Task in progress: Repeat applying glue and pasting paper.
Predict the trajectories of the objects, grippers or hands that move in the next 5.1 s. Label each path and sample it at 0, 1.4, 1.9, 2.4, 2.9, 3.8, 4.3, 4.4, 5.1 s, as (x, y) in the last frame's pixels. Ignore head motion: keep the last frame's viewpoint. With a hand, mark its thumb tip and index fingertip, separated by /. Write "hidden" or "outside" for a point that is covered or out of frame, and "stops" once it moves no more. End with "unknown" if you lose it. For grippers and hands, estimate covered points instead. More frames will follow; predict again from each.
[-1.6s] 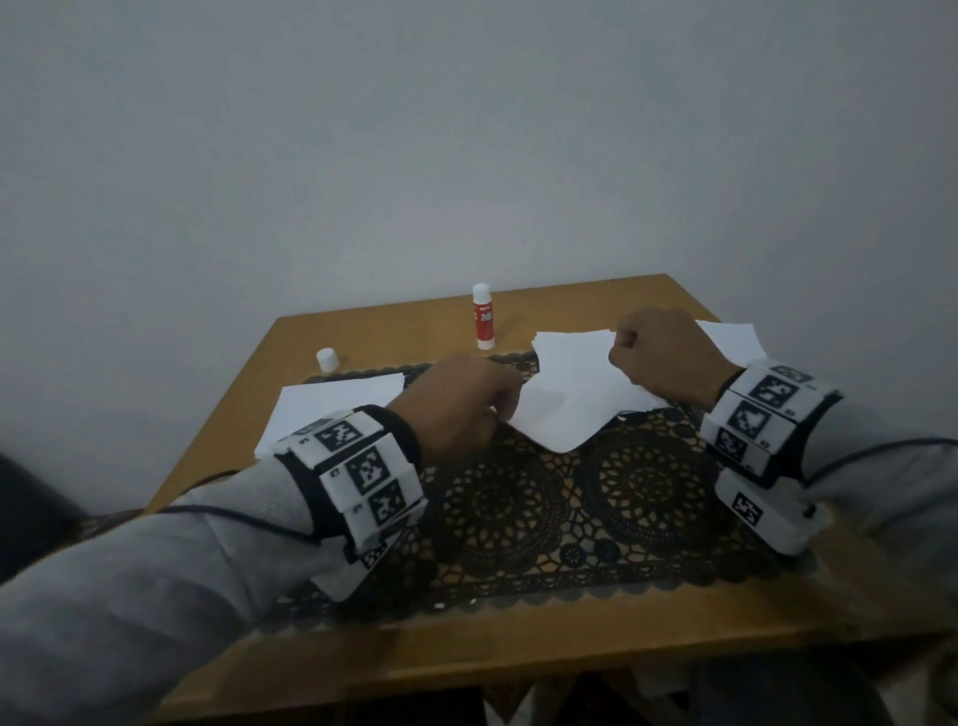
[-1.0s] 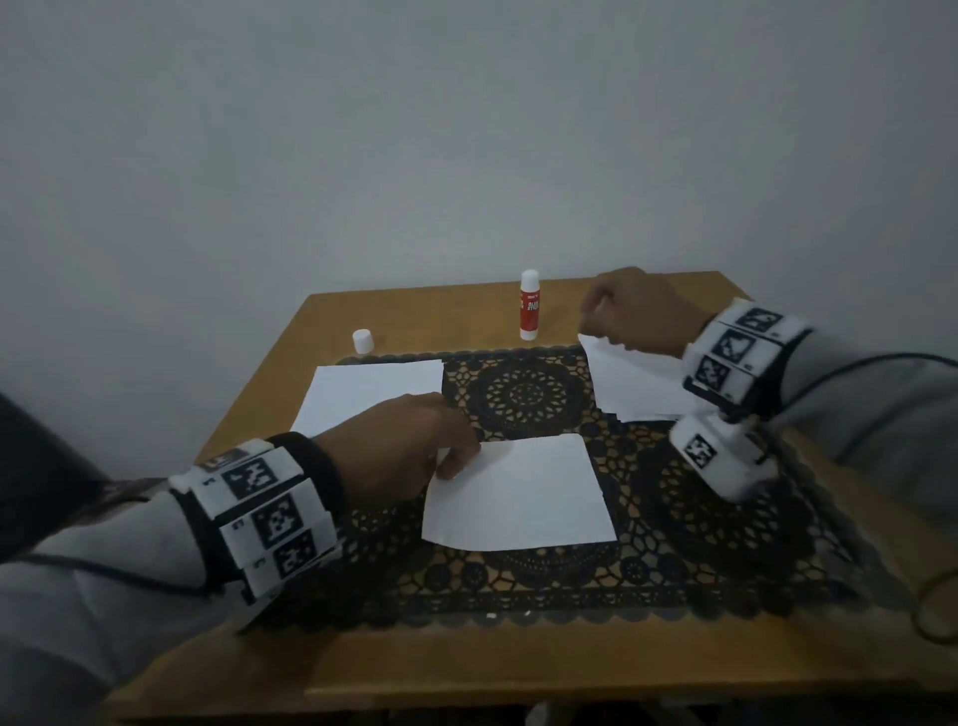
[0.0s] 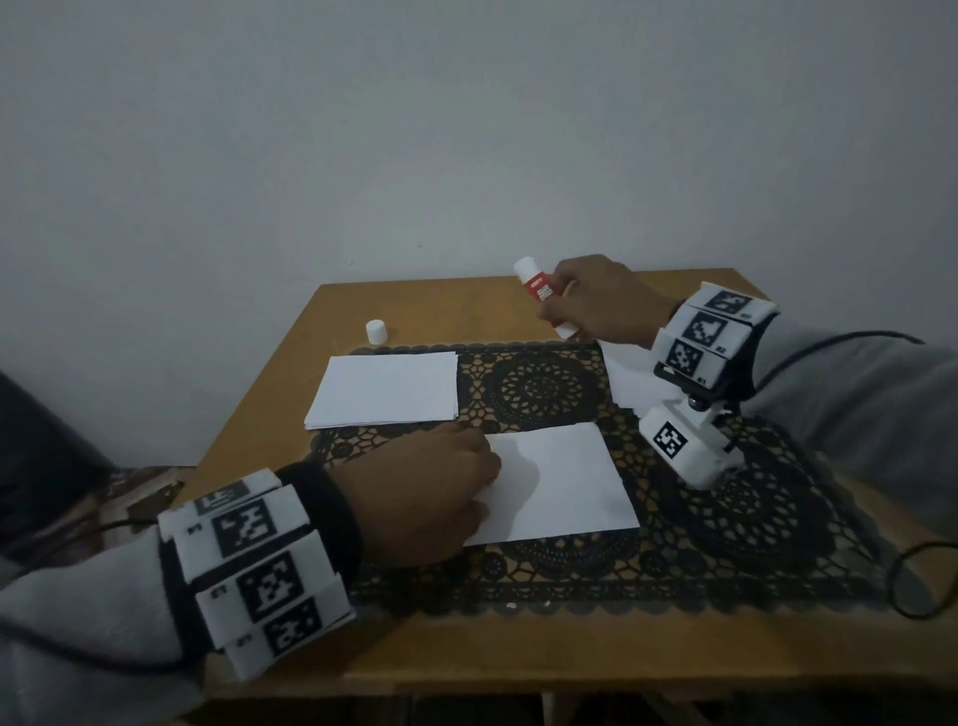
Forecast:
red and white glue stick: (545, 296) (516, 418) (593, 419) (623, 408) (594, 417) (636, 491) (687, 445) (683, 439) (618, 386)
white paper sheet: (546, 482) (545, 486) (546, 483) (539, 482) (539, 485) (539, 483) (535, 484) (535, 484) (520, 465)
left hand: (492, 499)/(498, 478) (527, 562)/(514, 482) (525, 545)/(514, 494) (517, 502)/(550, 453) (515, 501)/(562, 443) (541, 508)/(560, 449) (540, 505)/(529, 434) (538, 501)/(528, 435) (510, 453)/(501, 410)
right hand: (536, 309)/(547, 302) (499, 405)/(521, 420) (573, 393)/(616, 398) (602, 374)/(650, 382) (577, 404)/(596, 419) (606, 475)/(635, 479) (665, 413)/(685, 447) (666, 404)/(683, 439) (616, 364)/(611, 379)

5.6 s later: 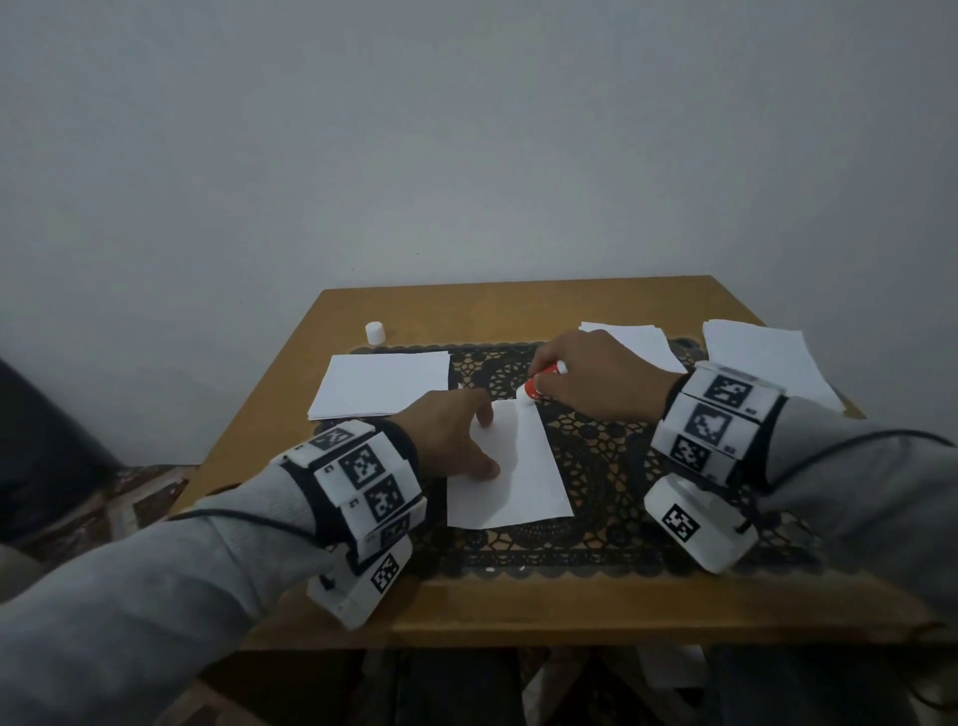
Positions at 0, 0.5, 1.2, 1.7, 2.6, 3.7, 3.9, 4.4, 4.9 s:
red and white glue stick: (540, 383) (540, 410) (569, 477) (592, 384) (572, 428) (544, 289) (537, 294) (538, 304) (543, 304)
left hand: (500, 463)/(489, 418) (500, 464)/(490, 421) (493, 391)/(506, 380) (472, 461)/(508, 440) (495, 477)/(503, 437) (498, 483)/(503, 442) (500, 481)/(506, 438) (499, 480)/(506, 439) (494, 476)/(502, 443)
right hand: (531, 372)/(529, 378) (529, 405)/(529, 414) (546, 465)/(545, 481) (582, 361)/(598, 388) (559, 416)/(567, 435) (536, 294)/(553, 283) (532, 305)/(544, 289) (534, 311)/(552, 289) (704, 359)/(709, 334)

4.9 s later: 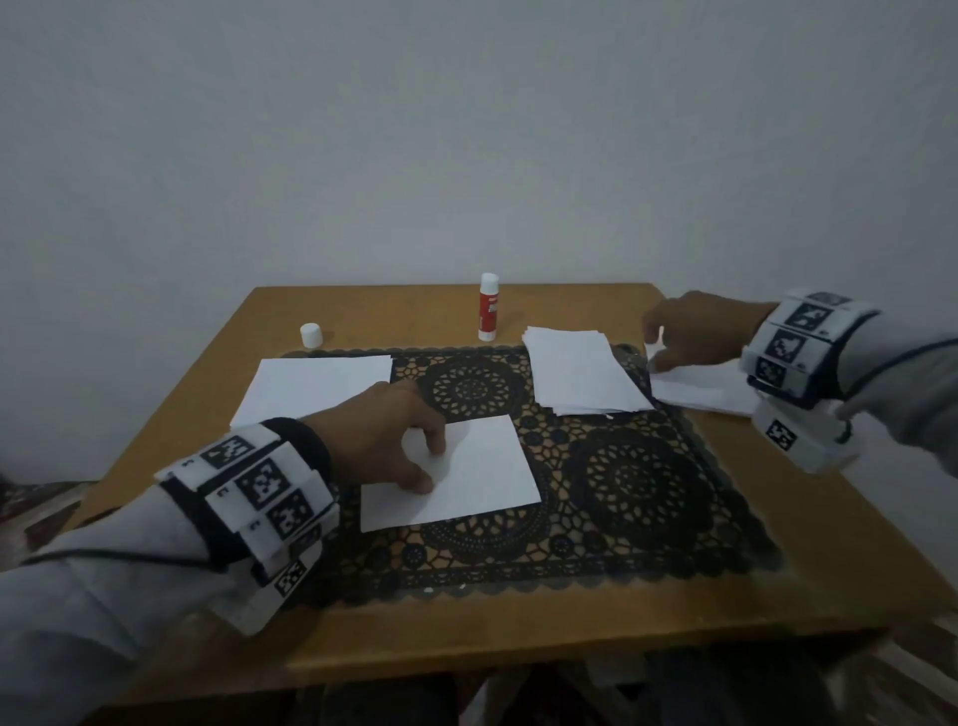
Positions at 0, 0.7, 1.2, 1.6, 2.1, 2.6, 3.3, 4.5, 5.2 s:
white paper sheet: (449, 472) (453, 477) (456, 476) (458, 478) (453, 515) (453, 515) (453, 515) hidden hidden
white paper sheet: (704, 380) (697, 375) (703, 373) (691, 334) (505, 321) (454, 438) (449, 462) (447, 468) (445, 471)
left hand: (437, 488)/(446, 453) (435, 487)/(447, 451) (436, 483)/(448, 452) (436, 463)/(449, 449) (430, 352)/(425, 348) (382, 433)/(352, 465) (383, 459)/(346, 475) (383, 467)/(345, 480) (399, 500)/(407, 434)
right hand: (645, 364)/(650, 340) (694, 387)/(704, 393) (690, 380)/(714, 373) (677, 307)/(688, 311) (558, 245)/(583, 252) (512, 426)/(535, 432) (502, 448)/(545, 451) (501, 456)/(545, 456) (478, 474)/(484, 447)

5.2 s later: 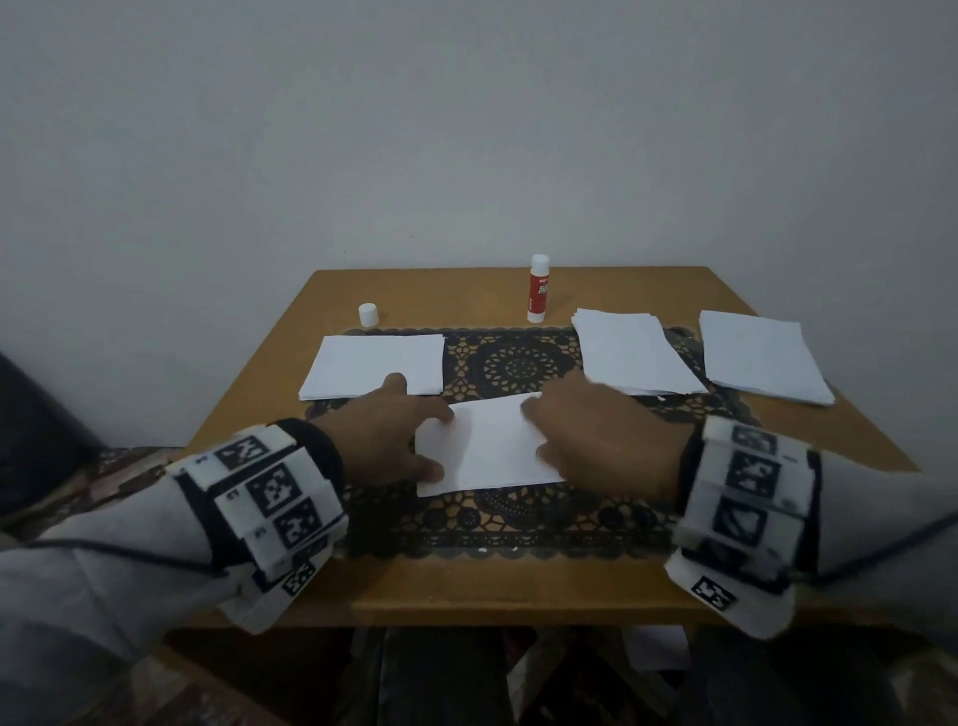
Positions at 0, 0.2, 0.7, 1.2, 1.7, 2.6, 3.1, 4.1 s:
white paper sheet: (495, 443) (489, 442) (491, 445) (491, 444) (493, 444) (498, 443) (507, 439) (485, 411)
left hand: (453, 467)/(460, 408) (450, 466)/(458, 410) (452, 465)/(459, 411) (450, 466)/(459, 412) (450, 469)/(460, 411) (494, 529)/(468, 439) (483, 471)/(459, 398) (406, 362)/(416, 376)
right hand: (527, 447)/(533, 422) (483, 541)/(491, 443) (474, 532)/(486, 433) (481, 501)/(489, 415) (529, 469)/(518, 397) (544, 470)/(525, 396) (540, 507)/(531, 419) (546, 403)/(563, 401)

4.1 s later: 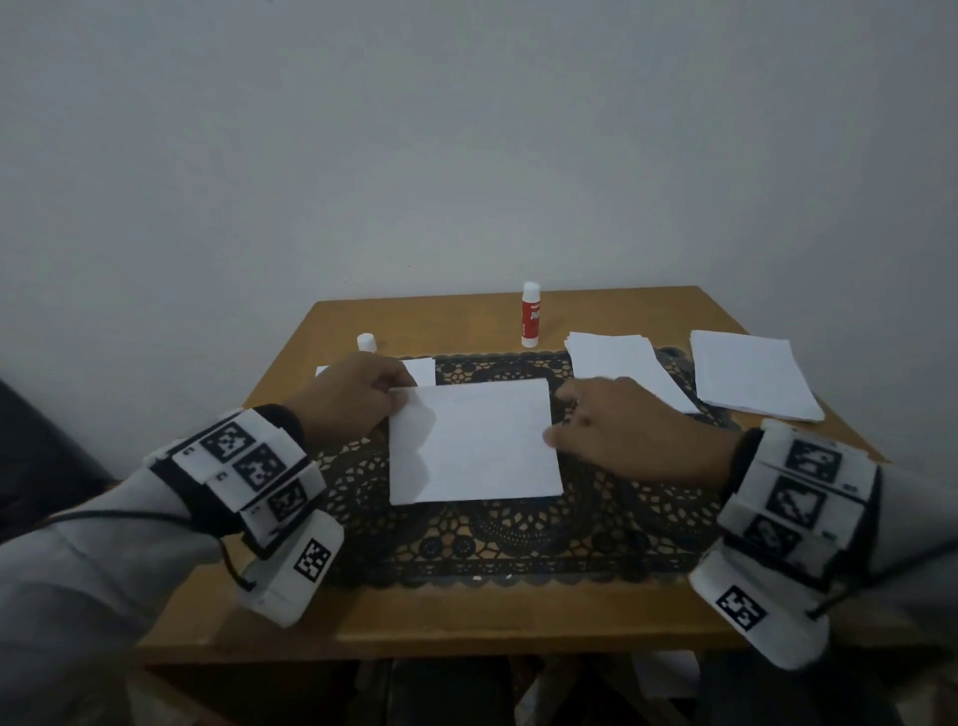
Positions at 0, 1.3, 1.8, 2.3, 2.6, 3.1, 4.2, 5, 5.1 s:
white paper sheet: (473, 440) (368, 391) (376, 390) stops
white paper sheet: (623, 362) (623, 362) (623, 362) (623, 362) (631, 375) (629, 368) (522, 463) (508, 477) (509, 476)
left hand: (400, 391)/(410, 405) (331, 425)/(326, 403) (434, 387)/(438, 378) (628, 391)/(629, 363) (629, 412)/(630, 386) (619, 381)/(615, 389) (436, 438)/(459, 453) (418, 455)/(481, 453) (424, 454)/(482, 452)
right hand: (537, 429)/(555, 425) (416, 400)/(438, 398) (621, 358)/(637, 365) (652, 361)/(665, 367) (653, 363)/(667, 368) (664, 356)/(679, 364) (663, 361)/(679, 368) (541, 337)/(553, 332) (527, 329)/(551, 325)

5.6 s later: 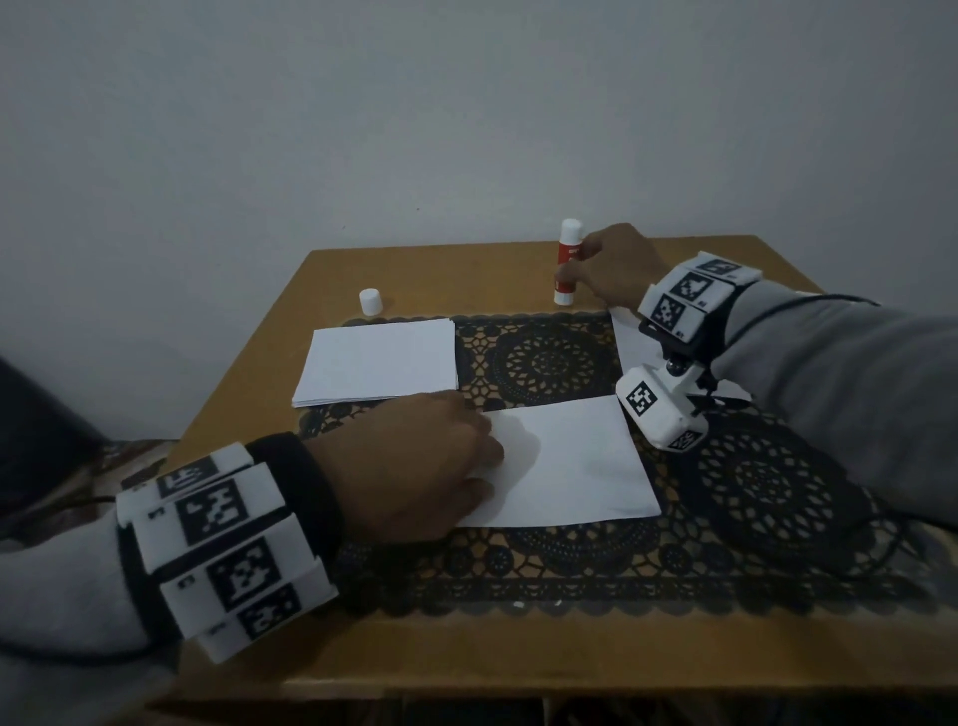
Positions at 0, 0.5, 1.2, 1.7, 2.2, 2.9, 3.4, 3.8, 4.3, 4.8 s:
red and white glue stick: (567, 262) (524, 339) (485, 382) (611, 380) (632, 373) (649, 430) (675, 470) (676, 417) (644, 370) (576, 370)
white paper sheet: (551, 463) (546, 458) (545, 461) (553, 460) (542, 460) (540, 455) (538, 456) (531, 452) (521, 434) (526, 448)
left hand: (497, 480)/(496, 469) (518, 542)/(510, 455) (521, 552)/(516, 462) (542, 499)/(553, 453) (529, 460)/(585, 410) (523, 460)/(579, 416) (554, 490)/(549, 401) (537, 445)/(525, 412) (522, 406)/(532, 397) (523, 456)/(522, 415)
right hand: (553, 271)/(569, 273) (513, 336)/(536, 342) (467, 380)/(485, 383) (594, 375)/(613, 382) (620, 355)/(637, 367) (622, 427)/(638, 440) (649, 453)/(666, 476) (667, 377)/(673, 406) (637, 342)/(649, 364) (564, 361)/(572, 368)

